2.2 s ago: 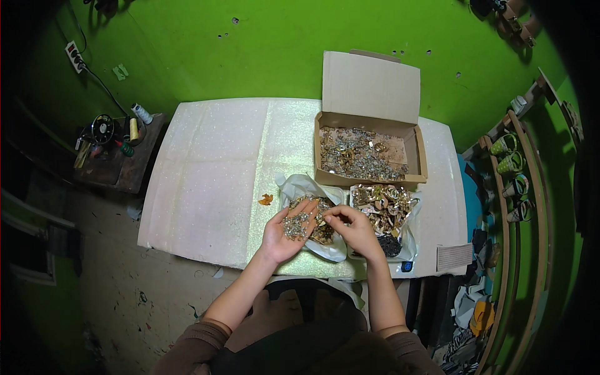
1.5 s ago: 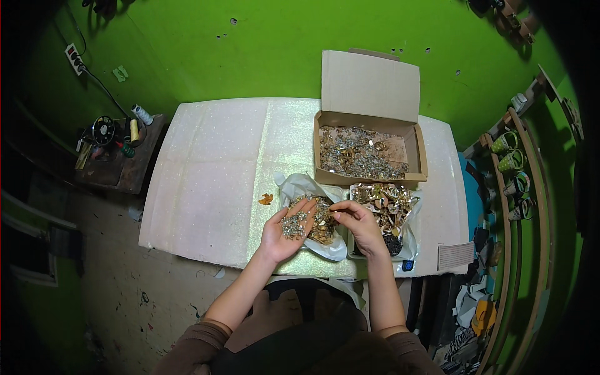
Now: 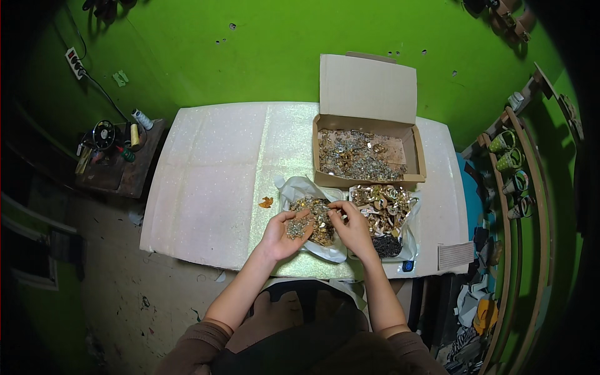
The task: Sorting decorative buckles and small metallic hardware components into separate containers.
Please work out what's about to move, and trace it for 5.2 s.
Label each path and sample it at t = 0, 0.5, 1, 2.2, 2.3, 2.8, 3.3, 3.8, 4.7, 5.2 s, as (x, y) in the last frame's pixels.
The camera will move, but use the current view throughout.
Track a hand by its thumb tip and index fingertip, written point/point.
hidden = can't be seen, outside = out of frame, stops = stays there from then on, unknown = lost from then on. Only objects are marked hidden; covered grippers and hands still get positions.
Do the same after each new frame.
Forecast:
handful of small silver hardware: (296, 228) (291, 221) (298, 218) (302, 220) (308, 221) hidden hidden hidden hidden hidden
left hand: (293, 212)/(310, 209) (289, 204)/(308, 201) (299, 203)/(313, 196) (296, 203)/(312, 191) (299, 197)/(311, 193) (292, 193)/(303, 189) (298, 204)/(303, 192) (309, 228)/(311, 215) (355, 247)/(359, 234) (351, 245)/(353, 231)
right hand: (332, 212)/(332, 207) (333, 215)/(332, 210) (332, 210)/(322, 207) (321, 212)/(313, 211) (320, 212)/(312, 211) (322, 208)/(314, 198) (318, 223)/(310, 208) (323, 238)/(320, 224) (363, 242)/(358, 237) (394, 232)/(389, 226)

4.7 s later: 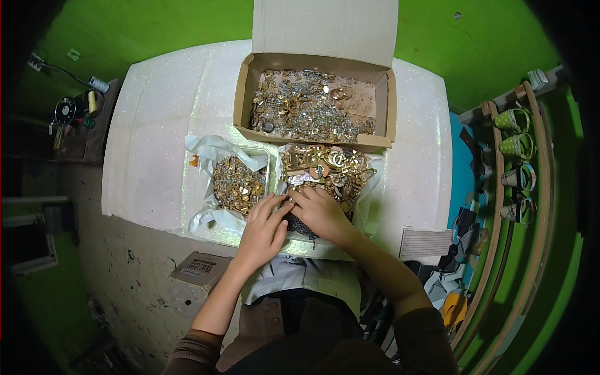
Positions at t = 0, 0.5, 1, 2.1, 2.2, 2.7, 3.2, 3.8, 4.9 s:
left hand: (282, 222)/(290, 206) (280, 218)/(283, 201) (293, 221)/(288, 209) (274, 189)/(278, 175) (272, 189)/(275, 175) (276, 201)/(282, 185) (298, 200)/(300, 187) (317, 210)/(314, 201) (289, 210)/(294, 197)
right hand: (300, 213)/(295, 206) (339, 208)/(331, 200) (337, 195)/(337, 188) (293, 204)/(293, 199) (288, 201)/(290, 195) (288, 199)/(291, 201) (304, 192)/(306, 189) (355, 169)/(350, 165) (316, 207)/(319, 199)

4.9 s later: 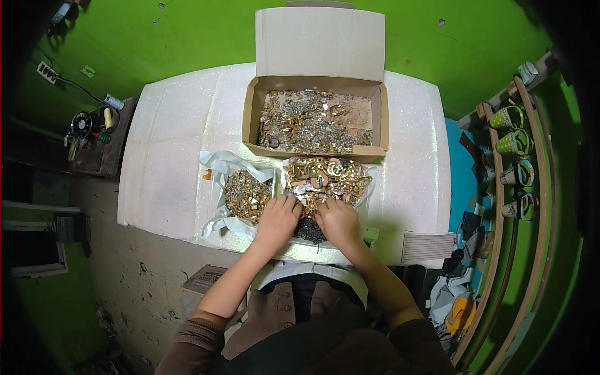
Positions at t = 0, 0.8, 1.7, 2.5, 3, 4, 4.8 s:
left hand: (295, 218)/(299, 206) (295, 212)/(294, 207) (292, 211)/(294, 205) (286, 169)/(285, 154) (288, 135)/(287, 125) (283, 130)/(283, 126) (275, 122)/(292, 115)
right hand: (319, 215)/(322, 208) (333, 206)/(334, 201) (321, 221)/(320, 216) (347, 168)/(344, 159) (326, 124)/(320, 117) (309, 137)/(308, 131) (321, 148)/(313, 138)

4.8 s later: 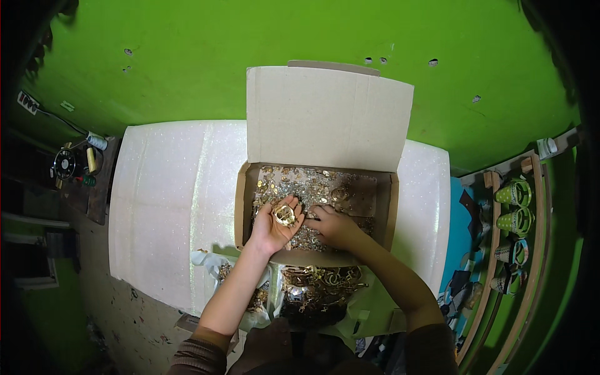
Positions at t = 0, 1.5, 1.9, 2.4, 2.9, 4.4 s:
handful of mixed gold and silver hardware: (284, 216) (296, 241) (282, 271) (249, 298) (233, 297) (252, 296)
large gold buckle: (284, 216) hidden (282, 270) (249, 297) (234, 293) (253, 301)
left hand: (270, 203)/(290, 196) (286, 221)/(306, 213) (271, 253)/(289, 245) (239, 281)/(251, 278) (227, 278)/(238, 276) (242, 280)/(253, 278)
right hand: (319, 232)/(311, 221) (311, 245)/(298, 240) (307, 280)/(294, 273) (260, 310)/(262, 305) (233, 311)/(235, 308) (259, 312)/(259, 305)

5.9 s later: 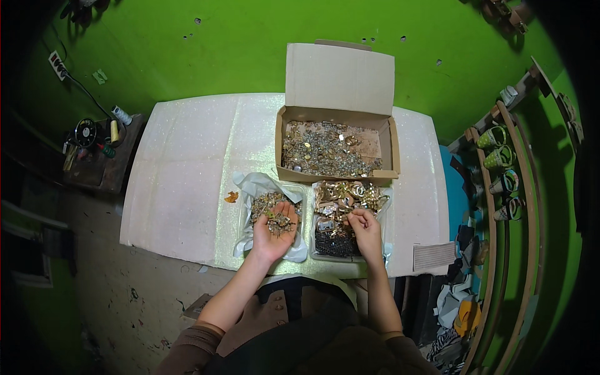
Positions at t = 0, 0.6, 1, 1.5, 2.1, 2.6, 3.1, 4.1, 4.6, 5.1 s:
handful of mixed gold and silver hardware: (278, 222) (281, 225) (288, 231) (281, 224) (277, 222) (280, 225) (282, 225) (279, 229) stops
elongated gold ornament: hidden hidden hidden (281, 213) (308, 206) (336, 220) hidden hidden hidden hidden
left hand: (269, 210)/(279, 204) (273, 209)/(284, 204) (283, 214)/(296, 214) (274, 205)/(288, 201) (272, 205)/(281, 200) (276, 207)/(287, 201) (278, 212)/(292, 202) (276, 214)/(290, 204) (276, 214)/(290, 204) (273, 213)/(286, 202)
right hand: (350, 216)/(349, 214) (337, 223)/(339, 217) (284, 216)/(284, 207) (288, 211)/(285, 207) (322, 205)/(318, 201) (345, 221)/(343, 218) (318, 215)/(318, 210) (299, 208)/(300, 204) (295, 213)/(297, 205) (298, 209)/(300, 205)

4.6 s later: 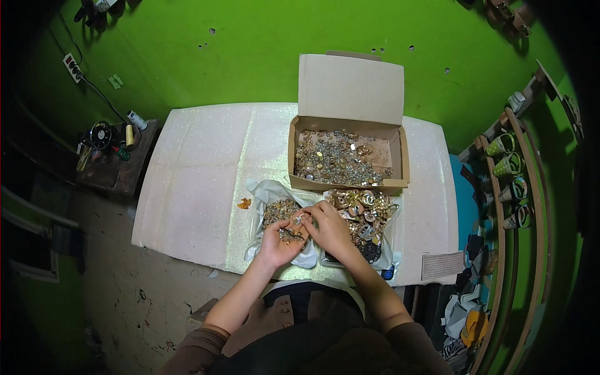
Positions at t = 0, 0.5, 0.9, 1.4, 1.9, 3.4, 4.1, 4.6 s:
handful of mixed gold and silver hardware: (290, 234) (286, 234) (284, 233) (286, 232) (285, 233) (284, 233) (278, 230) (275, 229)
small silver ornament: (299, 218) (306, 212) (334, 215) (344, 224) hidden hidden hidden hidden
heart-shaped gold ornament: hidden hidden hidden hidden hidden (289, 242) (306, 216) hidden
left hand: (288, 221)/(301, 211) (285, 220)/(297, 209) (283, 219)/(296, 206) (284, 217)/(298, 205) (283, 217)/(299, 206) (282, 216)/(298, 206) (272, 213)/(288, 202) (267, 213)/(283, 201)
right hand: (306, 220)/(309, 212) (309, 216)/(312, 213) (340, 215)/(341, 215) (349, 226)/(351, 225) (299, 240)/(301, 234) (295, 244)/(291, 236) (311, 215)/(307, 211) (291, 230)/(291, 221)

